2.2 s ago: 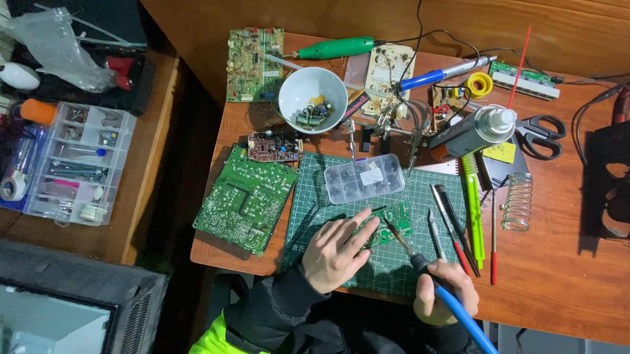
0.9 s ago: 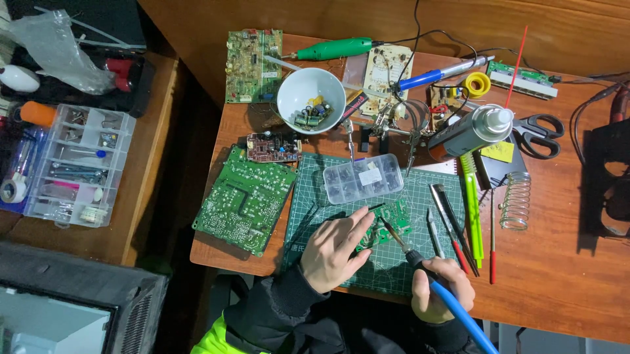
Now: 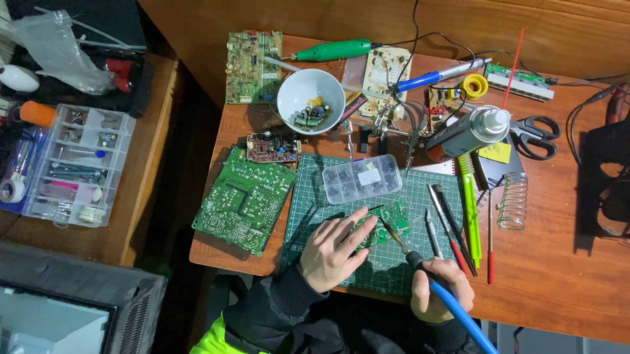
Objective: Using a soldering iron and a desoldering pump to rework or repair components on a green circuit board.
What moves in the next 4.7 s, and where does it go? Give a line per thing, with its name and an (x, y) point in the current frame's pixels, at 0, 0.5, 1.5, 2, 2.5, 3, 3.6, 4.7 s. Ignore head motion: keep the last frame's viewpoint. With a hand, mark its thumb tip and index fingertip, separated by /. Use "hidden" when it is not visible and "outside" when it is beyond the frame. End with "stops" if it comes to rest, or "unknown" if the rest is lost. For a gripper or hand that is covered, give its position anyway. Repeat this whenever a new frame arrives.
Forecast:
blue-handled soldering iron: (436, 283) (436, 282) (434, 283) (444, 290) (478, 288) (474, 303) (466, 306) (468, 304)
right hand: (421, 271)/(429, 264) (421, 272)/(429, 263) (420, 271)/(428, 263) (437, 277)/(442, 271) (467, 282)/(475, 271) (465, 290)/(472, 289) (454, 292)/(458, 291) (457, 291)/(461, 289)

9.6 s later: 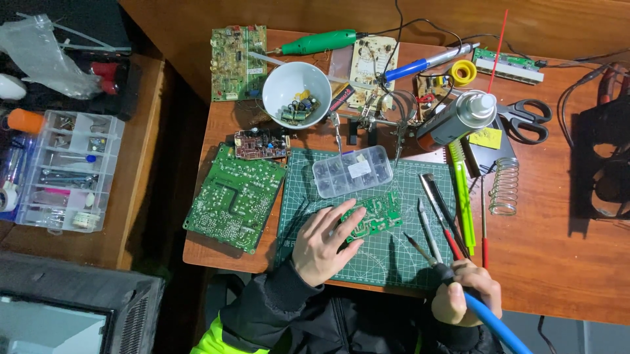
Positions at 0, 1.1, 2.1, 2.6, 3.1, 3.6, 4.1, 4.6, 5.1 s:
left hand: (361, 234)/(360, 211) (301, 215)/(305, 201) (381, 250)/(378, 249) (385, 240)/(376, 249) (384, 240)/(378, 249) (385, 239)/(379, 248) (386, 243)/(379, 253) (386, 240)/(380, 247) (386, 240)/(376, 253)

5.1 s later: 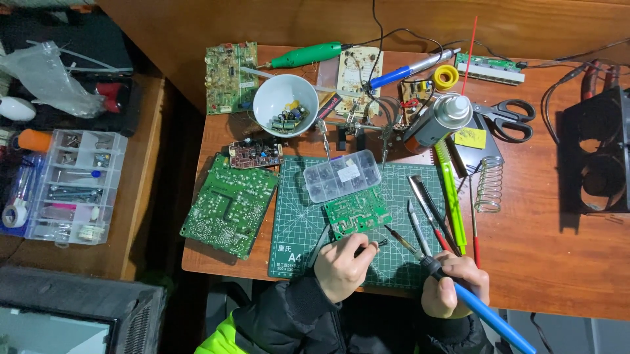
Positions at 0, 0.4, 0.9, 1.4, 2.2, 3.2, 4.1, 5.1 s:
blue-handled soldering iron: (457, 288) (457, 290) (457, 289) (458, 289) (458, 287) (457, 288) (456, 287) (435, 257)
small dark component with wire leads: (381, 243) (379, 238) (382, 244) (384, 246) (382, 244) (374, 243) (374, 242) (343, 211)
left hand: (374, 240)/(365, 253) (373, 239)/(368, 246) (376, 243)/(365, 256) (373, 245)/(367, 257) (376, 245)/(370, 251) (373, 243)/(367, 251) (372, 244)/(370, 246) (340, 219)/(338, 211)
right hand: (445, 276)/(451, 271) (445, 277)/(452, 271) (447, 277)/(452, 272) (447, 277)/(452, 272) (447, 276)/(453, 270) (448, 276)/(452, 269) (448, 277)/(451, 268) (426, 244)/(429, 239)

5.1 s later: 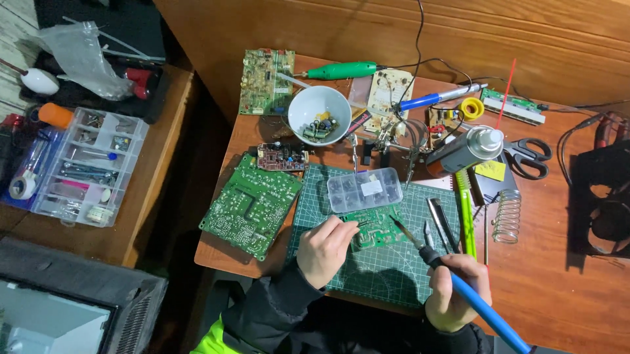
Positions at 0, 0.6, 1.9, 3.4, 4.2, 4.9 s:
blue-handled soldering iron: (454, 280) (450, 278) (454, 283) (453, 303) (449, 303) (443, 302)
small green circuit board: (374, 229) (374, 229) (384, 238) (392, 245) stops
small dark component with wire leads: (361, 224) (355, 222) (359, 238) (367, 241) stops
left hand: (357, 232)/(356, 223) (352, 226)/(349, 220) (357, 240)/(358, 236) (362, 246)/(364, 240) (360, 245)/(364, 236) (359, 244)/(363, 234)
right hand: (446, 266)/(448, 262) (441, 264)/(441, 259) (447, 273)/(447, 267) (446, 291)/(449, 286) (443, 290)/(444, 288) (433, 292)/(436, 289)

